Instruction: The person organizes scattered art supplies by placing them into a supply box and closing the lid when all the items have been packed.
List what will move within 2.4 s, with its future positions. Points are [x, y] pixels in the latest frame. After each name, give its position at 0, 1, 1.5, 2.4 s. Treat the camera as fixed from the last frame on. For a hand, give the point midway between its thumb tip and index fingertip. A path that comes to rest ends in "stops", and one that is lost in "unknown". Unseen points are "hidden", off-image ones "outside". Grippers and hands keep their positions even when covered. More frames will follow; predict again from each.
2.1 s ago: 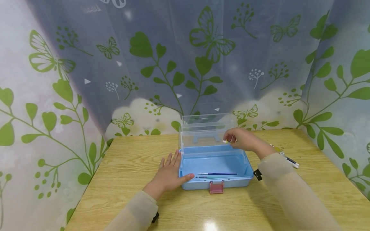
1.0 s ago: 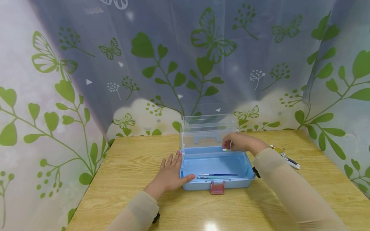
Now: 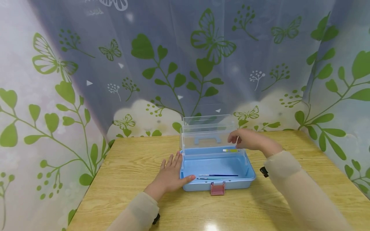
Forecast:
right hand: [230, 144] [250, 144] [265, 148] [279, 154]

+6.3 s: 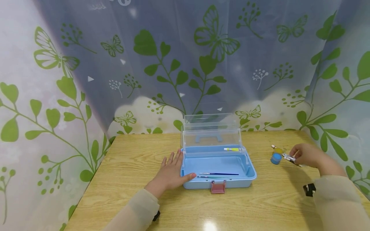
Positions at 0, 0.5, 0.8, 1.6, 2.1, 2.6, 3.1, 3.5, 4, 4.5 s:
white paint tube: [292, 159] [287, 152] [281, 147] [261, 141] [249, 139] [236, 139] [224, 141] [218, 145] [215, 148] [216, 149]
right hand: [288, 157] [282, 150] [277, 146] [258, 141] [246, 140] [235, 140] [224, 141] [217, 144] [214, 147] [213, 148]

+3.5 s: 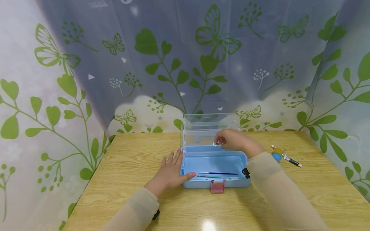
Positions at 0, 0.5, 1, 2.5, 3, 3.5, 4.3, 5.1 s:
right hand: [217, 144] [214, 147] [214, 148] [221, 143] [228, 142] [238, 142] [255, 142] [274, 147]

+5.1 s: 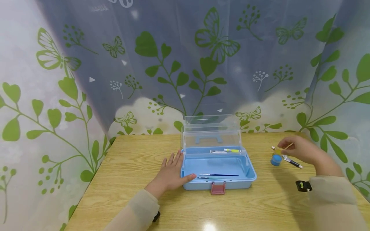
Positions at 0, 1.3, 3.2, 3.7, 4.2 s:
right hand: [274, 148] [284, 156] unknown

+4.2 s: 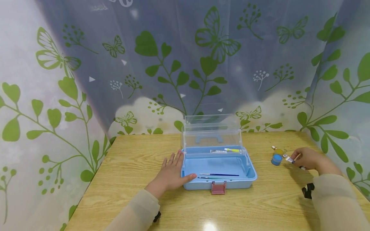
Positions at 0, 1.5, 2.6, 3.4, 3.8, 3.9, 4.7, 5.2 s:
black paint tube: [295, 164] [270, 143] [246, 140] [223, 140] [216, 141] [215, 141] [205, 149] [205, 151]
right hand: [287, 159] [265, 143] [241, 139] [222, 140] [215, 141] [213, 142] [204, 147] [203, 149]

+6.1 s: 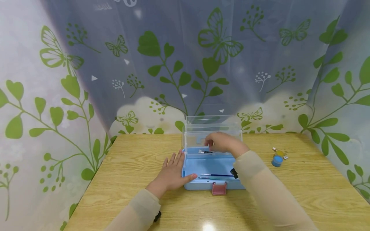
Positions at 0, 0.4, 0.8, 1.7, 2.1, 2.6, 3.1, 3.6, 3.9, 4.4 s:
right hand: [207, 147] [212, 144] [218, 143] [235, 143] [244, 143] [257, 142] [268, 142] [271, 141] [272, 142] [272, 146]

